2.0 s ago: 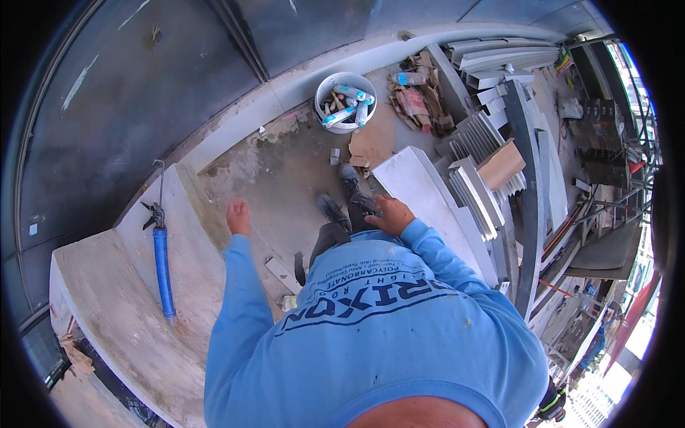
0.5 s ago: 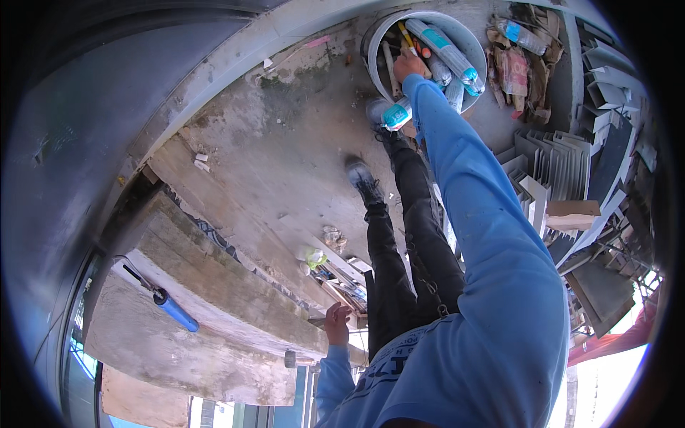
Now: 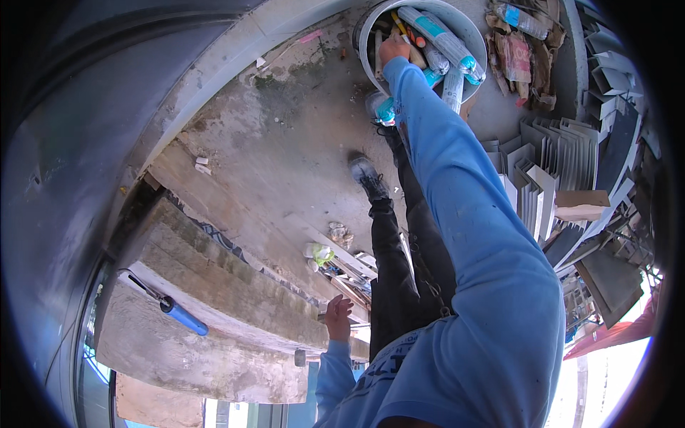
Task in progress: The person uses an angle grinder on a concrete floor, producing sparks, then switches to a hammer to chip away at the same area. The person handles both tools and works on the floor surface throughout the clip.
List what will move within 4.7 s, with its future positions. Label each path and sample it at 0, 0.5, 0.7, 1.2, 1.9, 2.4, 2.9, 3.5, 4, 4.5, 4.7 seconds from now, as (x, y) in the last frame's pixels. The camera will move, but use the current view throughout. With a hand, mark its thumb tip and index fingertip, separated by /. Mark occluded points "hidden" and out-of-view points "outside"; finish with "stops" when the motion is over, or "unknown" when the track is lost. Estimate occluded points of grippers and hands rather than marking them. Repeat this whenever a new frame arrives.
claw hammer with yellowish wooden handle: hidden hidden hidden (397, 41) (391, 45) (395, 49) (408, 56) (405, 53) (407, 98) (359, 271) (351, 302)
left hand: (342, 302)/(340, 296) (343, 298)/(343, 293) (339, 292)/(339, 285) (345, 287)/(346, 281) (383, 85)/(366, 70) (375, 31)/(370, 33) (360, 27)/(368, 35) (360, 28)/(363, 36) (343, 52)/(342, 46) (296, 261)/(318, 265) (301, 318)/(320, 306)
right hand: (388, 39)/(388, 33) (391, 51)/(394, 45) (382, 59)/(389, 59) (389, 46)/(396, 53) (383, 50)/(380, 54) (390, 57)/(390, 58) (412, 60)/(410, 63) (412, 55)/(403, 51) (428, 141)/(407, 142) (385, 274)/(389, 263) (386, 301)/(393, 290)

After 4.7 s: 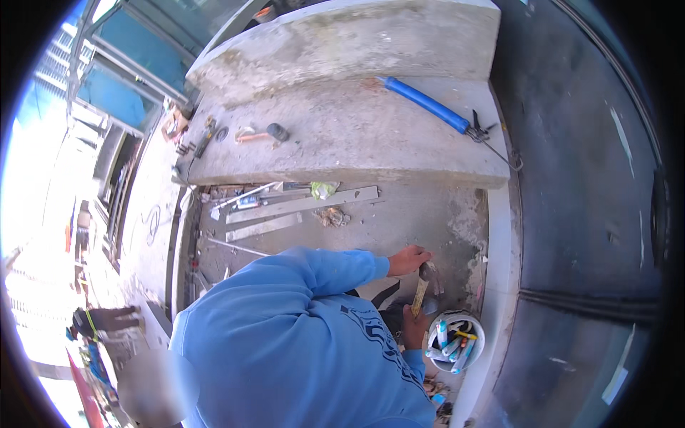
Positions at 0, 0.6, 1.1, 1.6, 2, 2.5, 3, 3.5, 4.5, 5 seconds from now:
claw hammer with yellowish wooden handle: (422, 289) (271, 234) (240, 204) (246, 166) (253, 171) (231, 178) (233, 144) (216, 103) (219, 137) (221, 124)
angle grinder with yellow disc: (204, 139) (204, 139) (204, 139) (204, 139) (208, 138) (222, 122) (223, 117) (201, 116) (157, 117) (157, 117)
left hand: (429, 253)/(421, 264) (236, 238)/(242, 240) (218, 244)/(221, 246) (205, 166)/(201, 164) (217, 156)/(213, 152) (242, 145)/(242, 141) (253, 147)/(252, 140) (192, 210)/(190, 205) (197, 233)/(200, 239) (196, 228)/(198, 231)
right hand: (406, 307)/(406, 311) (277, 247)/(288, 245) (244, 212)/(254, 211) (244, 175)/(250, 178) (244, 182)/(247, 189) (219, 190)/(217, 198) (224, 154)/(225, 159) (212, 108)/(211, 114) (216, 141)/(217, 143) (216, 125)/(217, 129)

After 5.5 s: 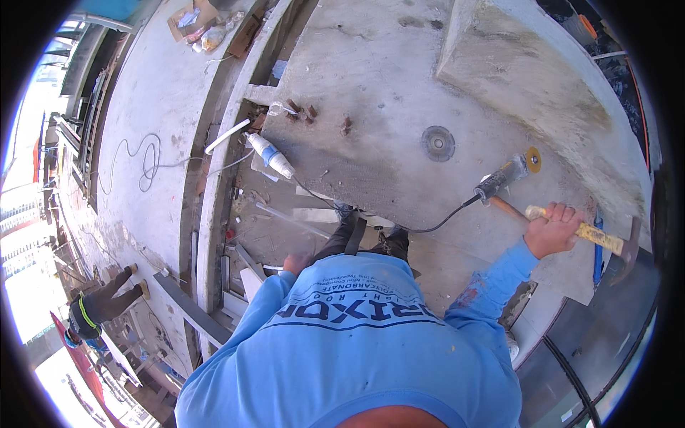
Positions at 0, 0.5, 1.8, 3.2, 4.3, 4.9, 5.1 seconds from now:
claw hammer with yellowish wooden handle: (594, 234) (505, 171) (460, 162) (413, 162) (598, 238) (546, 179) (590, 252)
left hand: (310, 258)/(307, 255) (299, 265)/(298, 267) (303, 257)/(300, 255) (306, 251)/(302, 249) (304, 252)/(301, 251) (294, 259)/(292, 257) (306, 251)/(304, 249)
right hand: (571, 206)/(564, 211) (483, 180)/(483, 184) (454, 168)/(455, 173) (452, 159)/(449, 162) (581, 222)/(568, 216) (520, 187)/(514, 196) (578, 216)/(561, 209)

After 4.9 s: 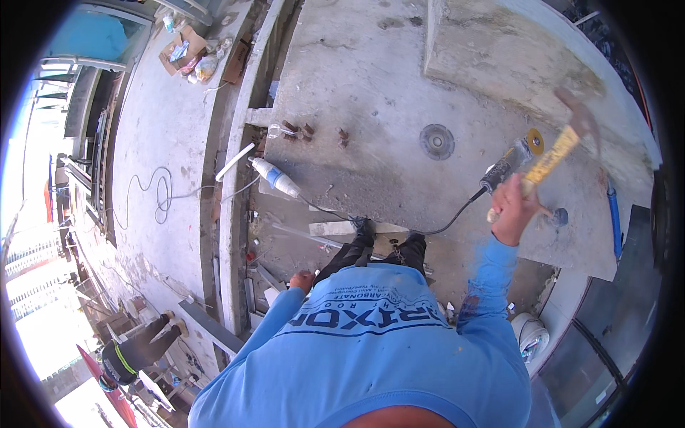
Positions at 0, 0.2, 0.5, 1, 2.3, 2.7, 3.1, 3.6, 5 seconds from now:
claw hammer with yellowish wooden handle: (548, 163) (604, 232) (456, 158) (477, 168) (605, 228) (516, 160) (479, 161) (613, 229) (631, 246)
left hand: (313, 274)/(311, 272) (324, 266)/(321, 264) (314, 274)/(312, 273) (323, 268)/(322, 267) (330, 270)/(326, 267) (320, 292)/(311, 282) (323, 276)/(321, 270) (325, 271)/(323, 267) (326, 263)/(324, 258)
right hand: (522, 175)/(518, 185) (587, 195)/(568, 192) (440, 166)/(440, 178) (500, 170)/(489, 178) (583, 187)/(568, 188) (484, 175)/(489, 184) (498, 161)/(492, 172) (590, 194)/(574, 208) (620, 232)/(601, 207)

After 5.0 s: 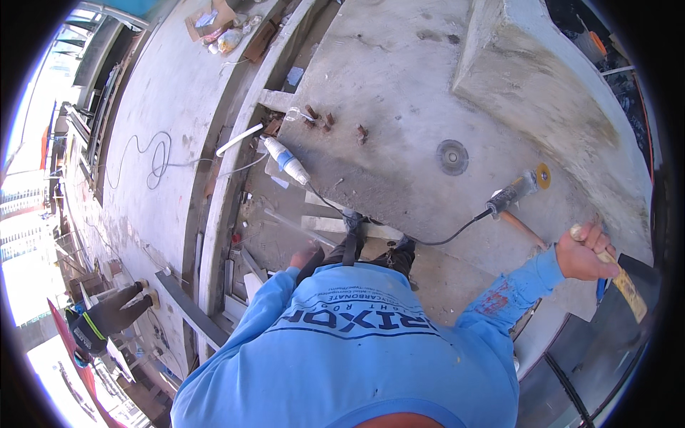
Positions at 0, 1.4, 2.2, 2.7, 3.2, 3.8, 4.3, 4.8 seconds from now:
claw hammer with yellowish wooden handle: (621, 279) (625, 282) (628, 283) (565, 152) (397, 145) (384, 133) (395, 157) (390, 160)
left hand: (318, 257)/(316, 252) (316, 257)/(314, 253) (310, 269)/(310, 264) (314, 267)/(312, 263) (313, 270)/(312, 266) (322, 261)/(318, 259) (334, 255)/(330, 255) (335, 249)/(329, 247)
right hand: (612, 266)/(597, 241) (611, 281)/(603, 247) (613, 270)/(606, 225) (553, 171)/(524, 169) (396, 167)/(391, 184) (392, 155)/(395, 172) (401, 177)/(412, 182) (396, 182)/(396, 184)

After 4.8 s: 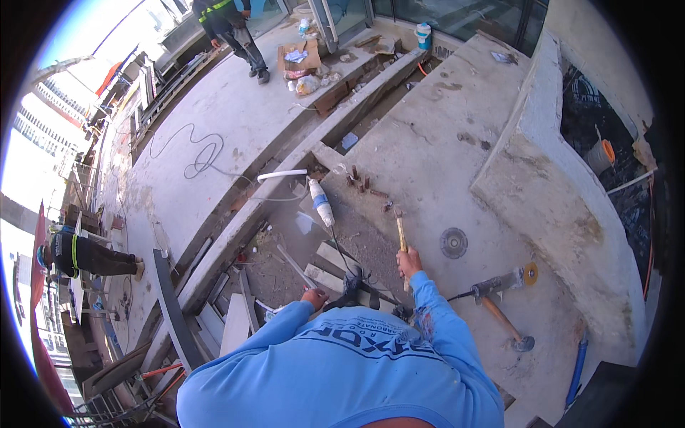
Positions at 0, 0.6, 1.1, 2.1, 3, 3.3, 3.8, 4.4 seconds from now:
claw hammer with yellowish wooden handle: (401, 234) (404, 239) (393, 239) (434, 427) (446, 375) (376, 238) (465, 385) (480, 366)
left hand: (329, 297)/(324, 294) (319, 314)/(315, 311) (298, 283)/(294, 282) (278, 268)/(279, 264) (256, 271)/(259, 269) (255, 271)/(258, 267) (259, 279)/(261, 275) (266, 283)/(269, 279)
right hand: (400, 254)/(400, 256) (393, 249)/(395, 256) (384, 238)/(382, 244) (462, 404)/(450, 402) (437, 347)/(436, 344) (387, 263)/(385, 269) (461, 336)/(463, 333) (471, 330)/(466, 335)

